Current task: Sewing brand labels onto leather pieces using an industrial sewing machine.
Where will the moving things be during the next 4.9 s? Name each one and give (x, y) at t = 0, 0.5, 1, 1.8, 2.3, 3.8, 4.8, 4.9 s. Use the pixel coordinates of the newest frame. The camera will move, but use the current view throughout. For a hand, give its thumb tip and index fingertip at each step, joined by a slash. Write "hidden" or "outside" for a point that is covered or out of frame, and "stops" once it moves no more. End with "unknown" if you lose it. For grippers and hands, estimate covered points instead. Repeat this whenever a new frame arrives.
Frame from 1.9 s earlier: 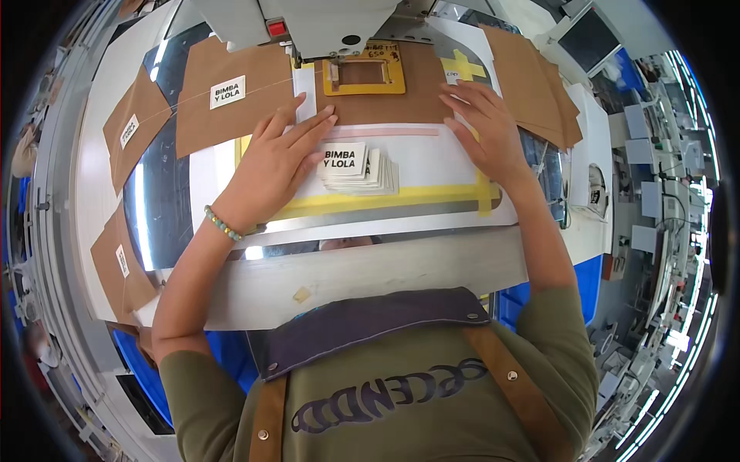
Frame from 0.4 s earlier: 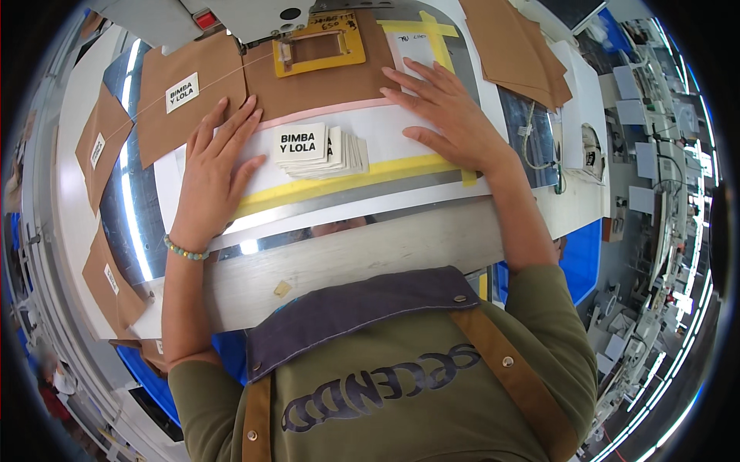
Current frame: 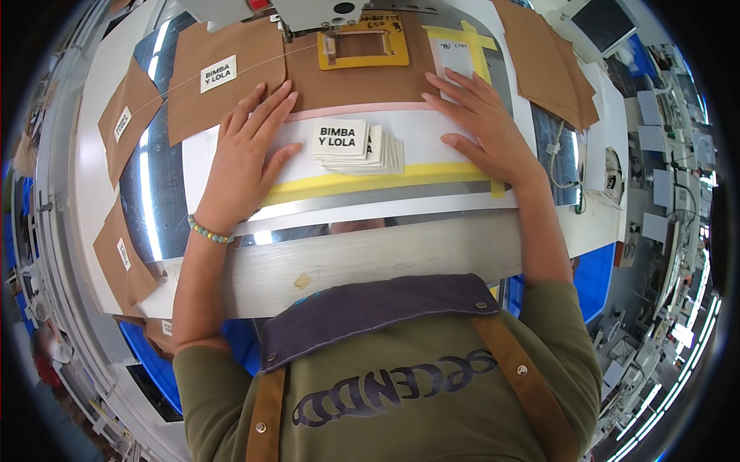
brown leather piece: (361, 79) (362, 79) (346, 72) stops
white BIMBA Y LOLA label: (339, 136) (339, 136) (339, 136) (350, 101) (364, 52) (350, 49) (352, 44) (353, 39)
left hand: (293, 145)/(296, 96) (292, 146)/(294, 102) (285, 140)/(292, 101) (339, 168)/(312, 80) (351, 169)/(352, 98) (312, 87)/(321, 57) (289, 90)/(291, 56) (288, 89)/(287, 56)
right hand: (439, 138)/(426, 97) (440, 138)/(427, 93) (437, 127)/(426, 92) (373, 124)/(376, 97) (380, 66)/(389, 48) (381, 71)/(348, 59) (373, 58)/(350, 53) (371, 56)/(350, 50)

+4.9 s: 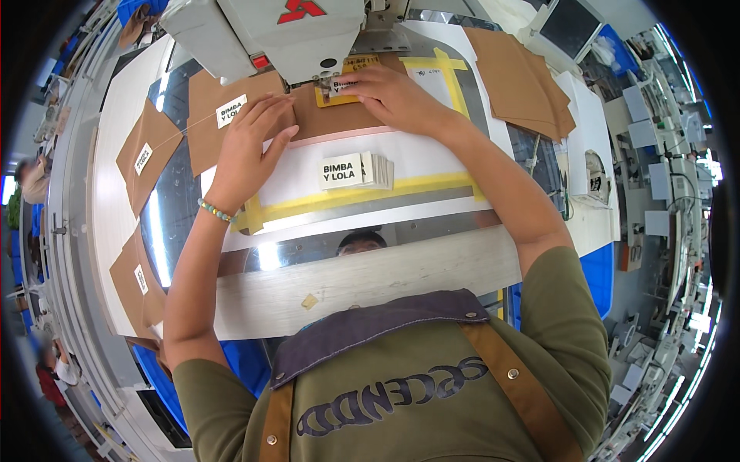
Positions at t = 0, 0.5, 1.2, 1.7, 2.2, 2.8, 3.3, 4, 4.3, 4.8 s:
brown leather piece: (341, 114) (341, 114) (341, 114) (341, 114) (341, 114) (341, 114) (332, 101) (260, 120) (207, 132) (216, 130)
brown leather piece with label: (229, 113) (229, 113) (229, 113) (229, 113) (229, 113) (229, 113) (229, 113) (182, 133) (145, 164) (147, 183)
white BIMBA Y LOLA label: (345, 84) (346, 80) (325, 96) (325, 97) (324, 94) (309, 90) (309, 90) (249, 115) (197, 137) (209, 134)
left hand: (292, 131)/(290, 103) (294, 137)/(295, 108) (312, 125)/(319, 101) (316, 126)/(326, 104) (315, 122)/(327, 101) (289, 127)/(279, 97) (269, 130)/(271, 106) (197, 164)/(207, 150) (157, 186)/(161, 163) (255, 153)/(271, 121)
right hand: (361, 98)/(343, 94) (383, 100)/(368, 81) (444, 68)/(439, 56) (443, 67)/(438, 58) (442, 70)/(438, 61) (422, 79)/(414, 68) (387, 128)/(380, 112) (486, 102)/(485, 98) (501, 115)/(500, 109) (474, 89)/(469, 81)

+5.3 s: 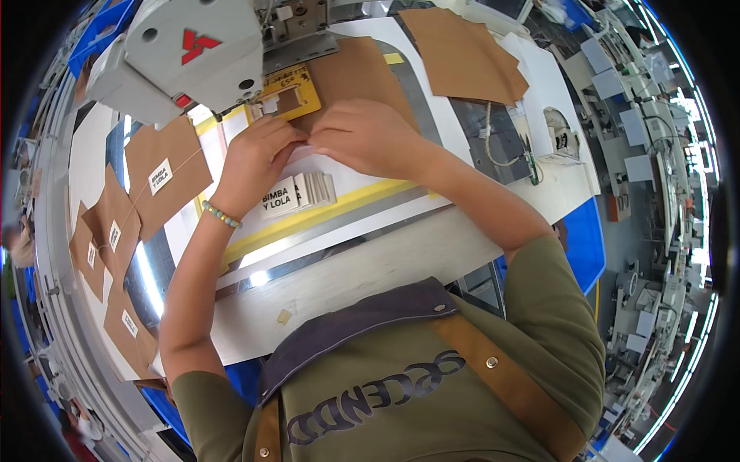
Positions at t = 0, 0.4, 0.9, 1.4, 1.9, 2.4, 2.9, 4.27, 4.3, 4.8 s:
brown leather piece: (345, 88) (282, 132) (279, 133) (286, 132) (286, 132) (279, 137) (274, 137) (259, 140) stops
white BIMBA Y LOLA label: (276, 198) (276, 198) (276, 198) (276, 198) (276, 198) (276, 198) (276, 198) (280, 175) (277, 166) (281, 109)
left hand: (293, 149)/(299, 128) (228, 172)/(235, 161) (243, 196)/(247, 159) (252, 198)/(259, 157) (250, 195)/(250, 156) (241, 193)/(239, 158) (250, 198)/(249, 166) (267, 213)/(260, 168) (264, 208)/(255, 164) (265, 157)/(270, 123)
right hand: (324, 155)/(316, 146) (362, 162)/(350, 125) (351, 161)/(337, 120) (364, 162)/(349, 119) (357, 168)/(341, 132) (363, 159)/(345, 123) (366, 159)/(346, 126) (299, 190)/(290, 167) (297, 183)/(290, 160) (296, 116)/(289, 99)

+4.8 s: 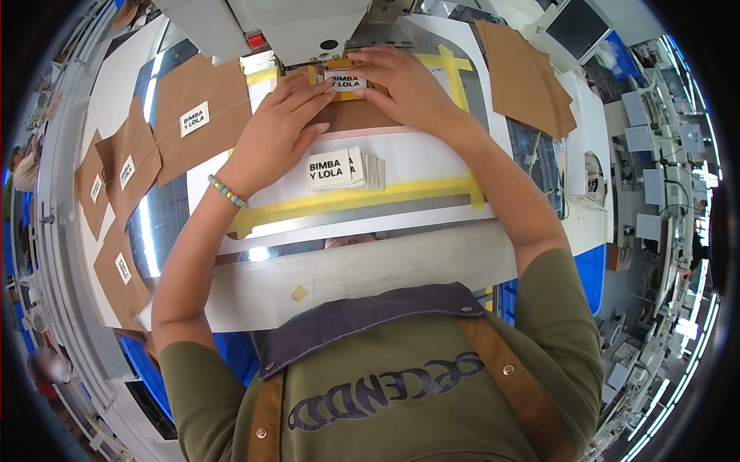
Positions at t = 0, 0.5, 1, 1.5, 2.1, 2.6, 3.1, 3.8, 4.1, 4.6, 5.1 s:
brown leather piece: (345, 109) (345, 109) (345, 109) (345, 109) (345, 109) (345, 109) (345, 109) (345, 109) (345, 109) (345, 109) (344, 91)
white BIMBA Y LOLA label: (345, 81) (345, 80) (337, 81) (335, 82) (335, 65) (340, 65) (309, 82) (306, 85) (308, 76) stops
left hand: (316, 125)/(330, 92) (324, 120)/(335, 86) (299, 124)/(310, 88) (477, 449)/(538, 433) (368, 262)/(407, 236) (277, 113)/(289, 81) (302, 104)/(317, 88) (298, 105)/(317, 90) (301, 97)/(318, 82) (265, 108)/(266, 79) (255, 125)/(260, 87)
right hand: (357, 92)/(353, 73) (370, 111)/(368, 83) (355, 98)/(339, 88) (357, 100)/(340, 93) (353, 86)/(339, 68) (424, 61)/(421, 37) (425, 66)/(420, 50) (427, 69)/(421, 57) (425, 68)/(422, 60) (409, 79)/(401, 67) (384, 114)/(382, 96)

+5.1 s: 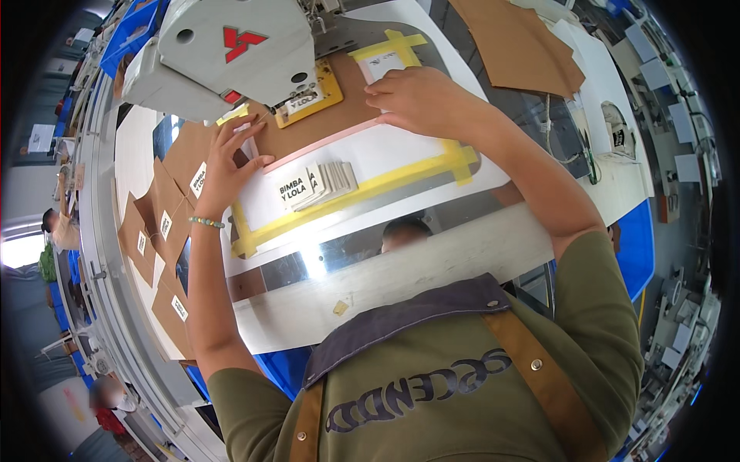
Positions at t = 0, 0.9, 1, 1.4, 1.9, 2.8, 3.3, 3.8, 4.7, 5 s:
brown leather piece: (319, 120) (243, 145) (244, 147) (245, 146) (223, 148) stops
brown leather piece: hidden hidden hidden (508, 34) (497, 32) (366, 74) (348, 114) (346, 122) stops
white BIMBA Y LOLA label: (303, 100) (243, 145) (243, 145) (250, 141) (230, 143) (223, 146) stops
left hand: (268, 161)/(263, 126) (210, 202)/(214, 191) (197, 211)/(200, 201) (242, 182)/(228, 152) (225, 177)/(204, 156) (344, 133)/(350, 113) (293, 164)/(301, 140) (297, 192)/(299, 158) (287, 187)/(289, 153) (290, 191)/(296, 158)
right hand: (383, 121)/(376, 104) (438, 104)/(441, 97) (469, 84)/(468, 75) (516, 81)/(508, 70) (520, 71)/(515, 63) (378, 128)/(362, 121) (427, 135)/(407, 96) (423, 143)/(406, 101) (422, 156)/(401, 117) (422, 154)/(402, 118)

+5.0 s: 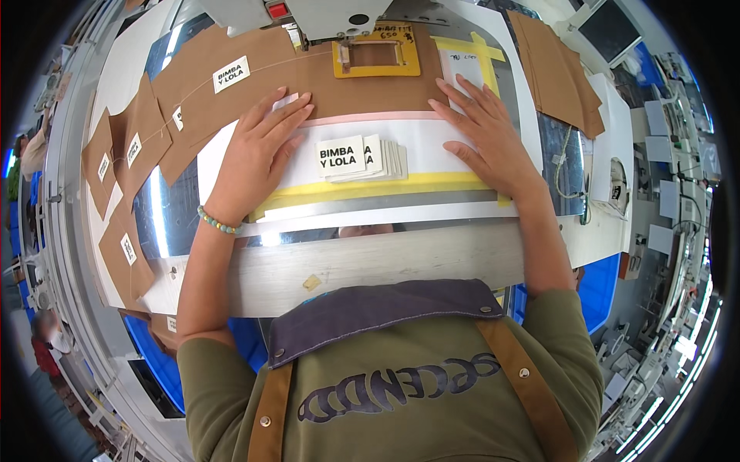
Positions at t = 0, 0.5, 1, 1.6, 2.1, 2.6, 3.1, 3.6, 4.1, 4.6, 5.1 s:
white BIMBA Y LOLA label: (339, 156) (339, 156) (339, 156) (339, 156) (339, 156) (339, 157) (352, 137) (370, 59) stops
left hand: (289, 140)/(309, 106) (302, 146)/(314, 108) (291, 146)/(311, 108) (254, 121)/(254, 87) (224, 121)/(225, 90) (319, 186)/(321, 143) (331, 160)/(338, 120) (331, 104)/(343, 67) (342, 105)/(357, 70) (328, 101)/(338, 70) (306, 93)/(311, 62)
right hand: (443, 145)/(434, 103) (443, 144)/(435, 103) (445, 148)/(433, 108) (503, 110)/(506, 84) (575, 126)/(574, 110) (378, 188)/(378, 162) (378, 151)/(374, 136) (397, 71)/(390, 64) (397, 92)/(392, 71) (376, 91)/(367, 69) (370, 97)/(360, 74)

